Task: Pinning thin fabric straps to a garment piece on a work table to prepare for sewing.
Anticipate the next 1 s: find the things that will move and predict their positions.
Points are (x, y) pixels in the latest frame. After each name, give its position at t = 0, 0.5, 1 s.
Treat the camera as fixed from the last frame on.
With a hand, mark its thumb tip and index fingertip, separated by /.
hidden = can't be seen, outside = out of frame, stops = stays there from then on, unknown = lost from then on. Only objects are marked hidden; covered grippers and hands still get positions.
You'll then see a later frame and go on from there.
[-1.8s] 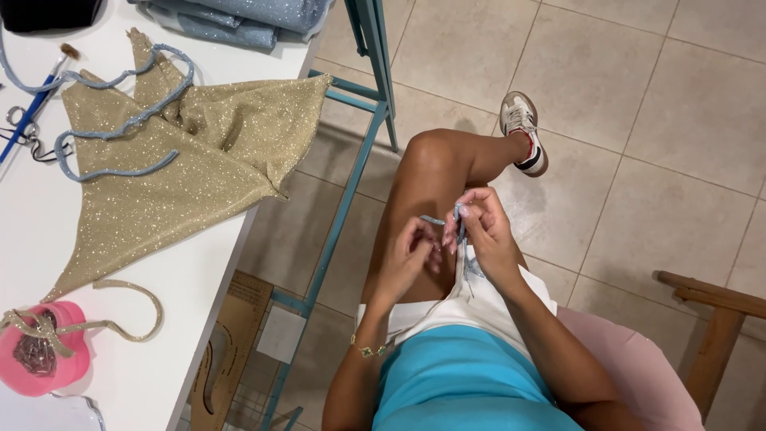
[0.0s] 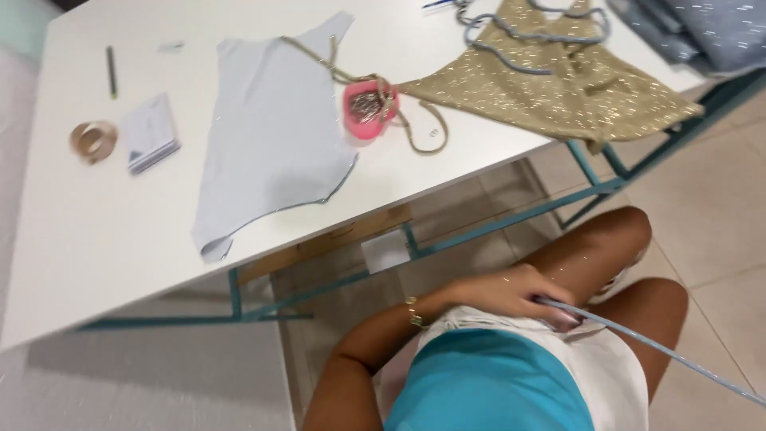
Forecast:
thin blue glitter fabric strap: (670, 353) outside outside
left hand: (569, 322)/(569, 330) outside outside

